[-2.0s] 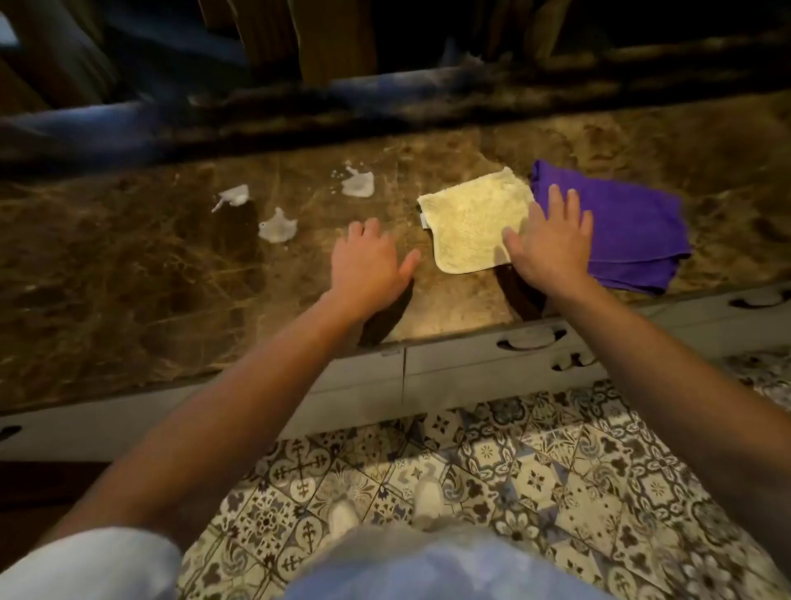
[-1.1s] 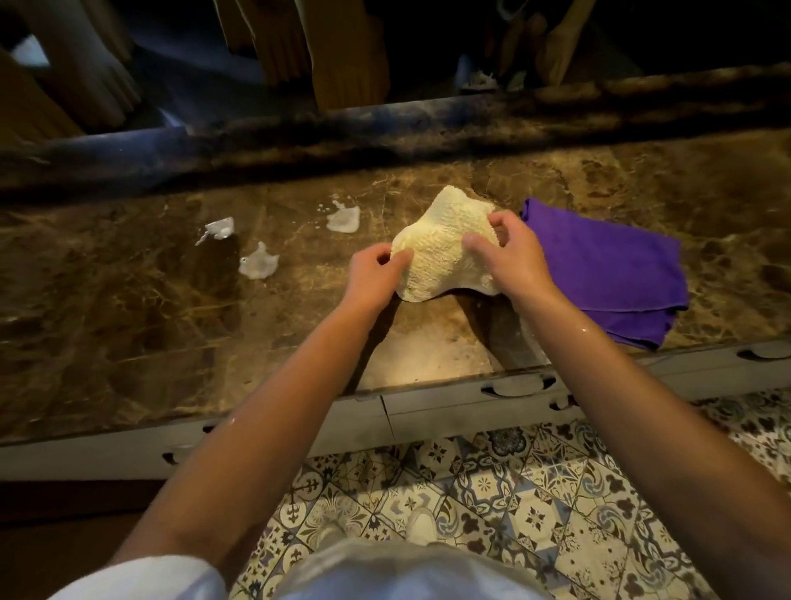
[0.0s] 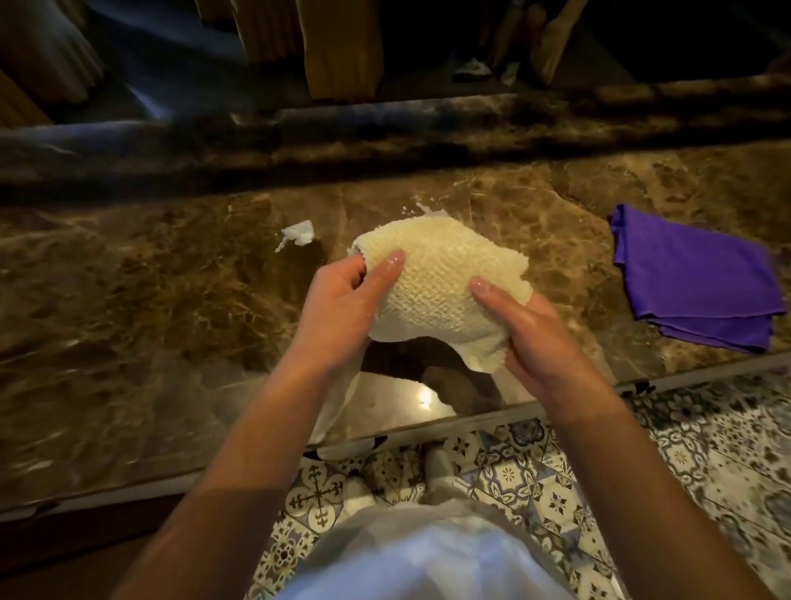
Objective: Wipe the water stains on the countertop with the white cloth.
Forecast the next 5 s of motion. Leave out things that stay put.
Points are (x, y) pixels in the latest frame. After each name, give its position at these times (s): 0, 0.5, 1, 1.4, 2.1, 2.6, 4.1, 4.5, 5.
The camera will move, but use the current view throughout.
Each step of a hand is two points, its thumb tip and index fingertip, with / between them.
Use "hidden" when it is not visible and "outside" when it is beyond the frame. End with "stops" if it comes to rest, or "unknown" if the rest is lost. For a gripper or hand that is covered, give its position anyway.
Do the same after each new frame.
pale yellow-white cloth: (440, 285) (473, 264) (478, 232) (481, 219) (436, 282) (406, 199) (361, 223) (388, 241) (290, 267)
left hand: (392, 259)/(407, 270) (425, 248)/(427, 263) (254, 286)/(222, 267) (242, 280)/(198, 259) (240, 281)/(196, 257) (240, 282)/(198, 259) (167, 292)/(134, 272) stops
right hand: (470, 283)/(458, 267) (502, 233)/(486, 227) (461, 265)/(470, 245) (450, 220)/(467, 200) (412, 309)/(406, 277) (379, 209)/(385, 186) (321, 236)/(349, 206) (352, 257)/(377, 224) (265, 306)/(255, 270)

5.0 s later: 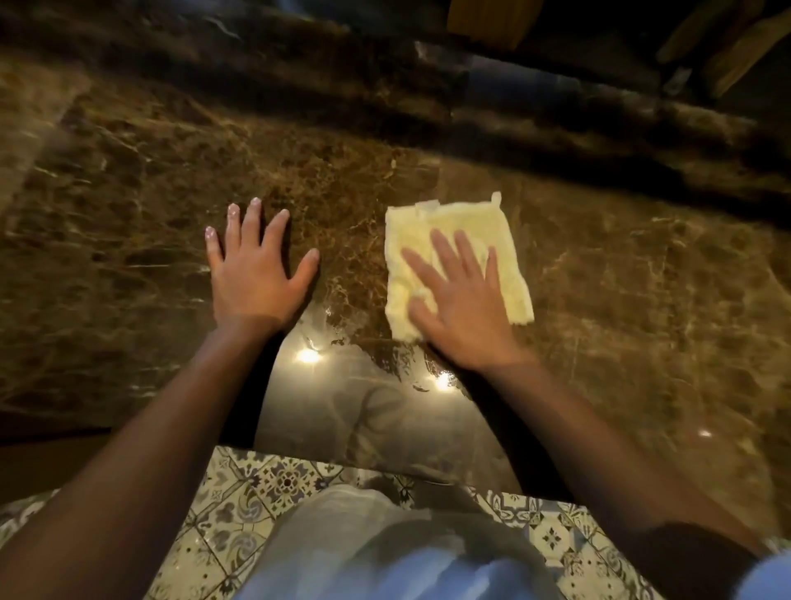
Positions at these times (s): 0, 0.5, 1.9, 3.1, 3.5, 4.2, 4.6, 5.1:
pale yellow-white cloth: (455, 266) (497, 170) (696, 307) (456, 369) (754, 263) (475, 412) (694, 387) (405, 416)
left hand: (310, 249)/(282, 209) (264, 264)/(230, 220) (318, 279)/(288, 235) (348, 266)/(320, 223) (349, 266)/(321, 223) (349, 268)/(324, 224) (349, 289)/(341, 245) (320, 311)/(312, 268)
right hand: (412, 299)/(409, 251) (447, 173)/(471, 148) (651, 294)/(681, 270) (460, 428)/(428, 404) (730, 298)/(725, 264) (497, 466)/(465, 460) (632, 418)/(636, 376) (415, 485)/(387, 465)

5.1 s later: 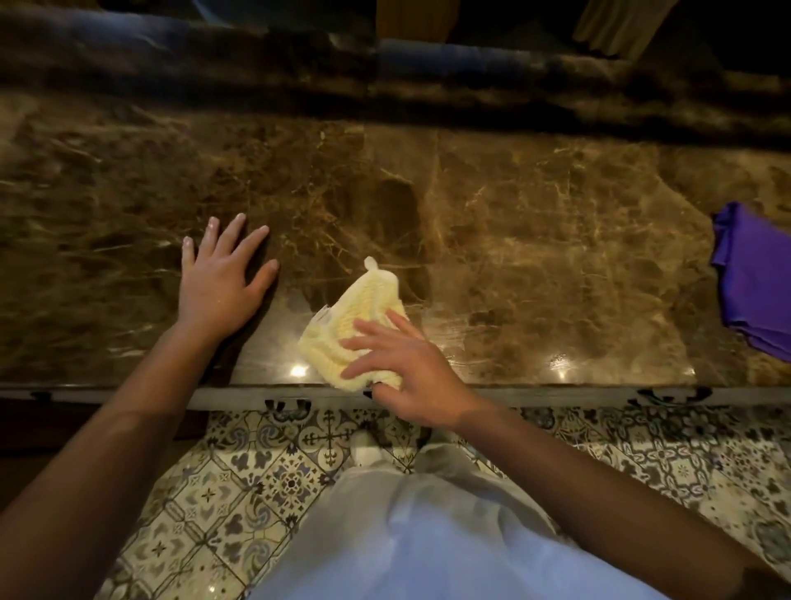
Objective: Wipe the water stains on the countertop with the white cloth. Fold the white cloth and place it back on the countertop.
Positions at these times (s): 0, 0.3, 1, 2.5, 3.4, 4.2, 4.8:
pale yellow-white cloth: (357, 332) (336, 368) (398, 347) (647, 322) (758, 262) (672, 279) (669, 285)
left hand: (273, 263)/(261, 229) (279, 279)/(290, 265) (398, 333)/(387, 372) (601, 297)/(603, 305) (729, 244)/(691, 259) (606, 261)/(588, 285) (666, 244)/(621, 216)
right hand: (375, 388)/(348, 374) (362, 360)/(333, 351) (421, 275)/(367, 311) (704, 312)/(651, 332) (778, 251)/(743, 263) (707, 261)/(709, 288) outside

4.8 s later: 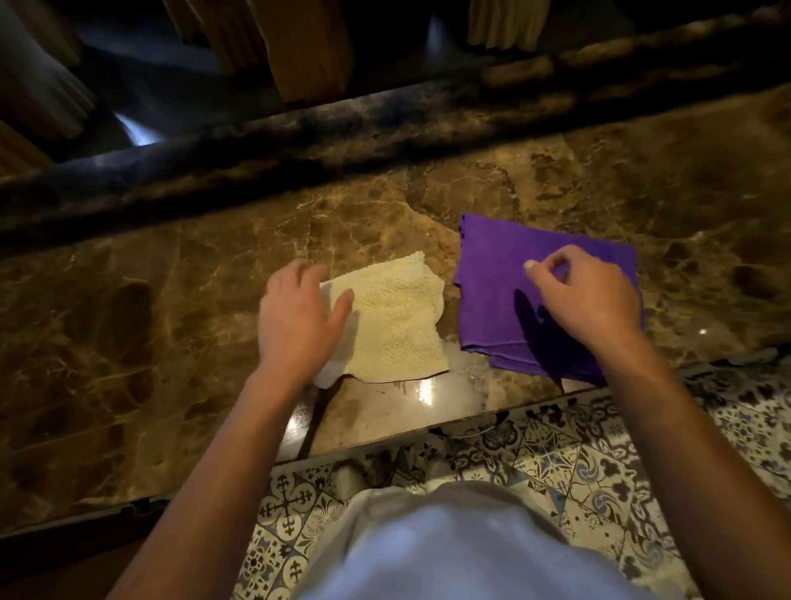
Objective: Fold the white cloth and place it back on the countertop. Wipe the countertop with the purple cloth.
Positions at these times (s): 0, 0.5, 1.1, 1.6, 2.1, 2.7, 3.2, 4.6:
purple cloth: (544, 298) (544, 298) (541, 288) (425, 281) (194, 403) (99, 436) (138, 348) (146, 423)
left hand: (349, 290)/(321, 267) (510, 283)/(458, 249) (500, 269)/(492, 275) (374, 294)/(388, 272) (115, 397)/(133, 375) outside/(18, 428) outside outside
right hand: (528, 259)/(544, 273) (585, 291)/(648, 280) (587, 276)/(600, 260) (484, 265)/(465, 251) (212, 379)/(236, 381) (98, 427)/(127, 408) (86, 339)/(114, 351) (70, 467)/(80, 413)

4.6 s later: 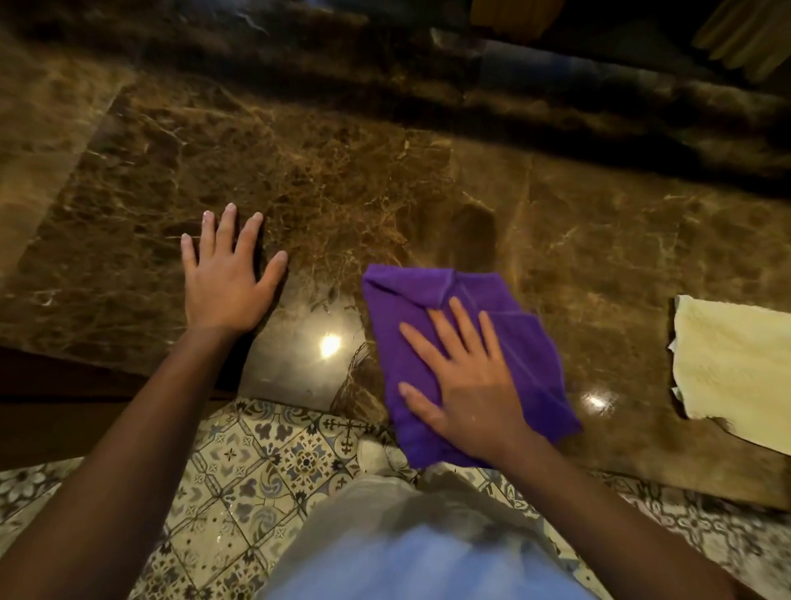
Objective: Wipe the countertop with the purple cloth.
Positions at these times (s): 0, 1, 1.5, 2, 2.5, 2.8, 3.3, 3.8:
purple cloth: (465, 365) (508, 241) (347, 251) (502, 190) (340, 280) (500, 378) (607, 299) (502, 228)
left hand: (279, 251)/(251, 216) (188, 277)/(161, 242) (186, 278)/(161, 241) (186, 279)/(157, 247) (186, 278)/(157, 246) (239, 297)/(215, 259) (292, 279)/(254, 246) (291, 279)/(254, 245)
right hand: (405, 383)/(410, 327) (451, 237)/(474, 201) (283, 275)/(296, 226) (452, 177)/(485, 155) (271, 298)/(292, 248) (433, 386)/(447, 332) (544, 285)/(567, 246) (445, 228)/(467, 189)

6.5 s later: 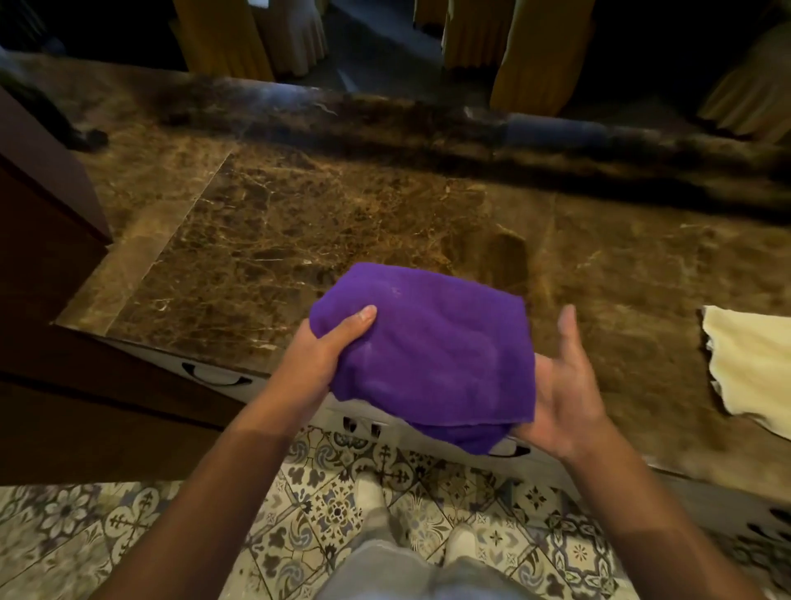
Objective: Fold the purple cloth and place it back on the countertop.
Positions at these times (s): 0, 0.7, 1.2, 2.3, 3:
purple cloth: (431, 353) (742, 482) outside outside outside
left hand: (372, 316)/(377, 305) (689, 448)/(655, 410) (713, 430)/(732, 450) outside outside
right hand: (554, 306)/(459, 326) outside outside outside outside

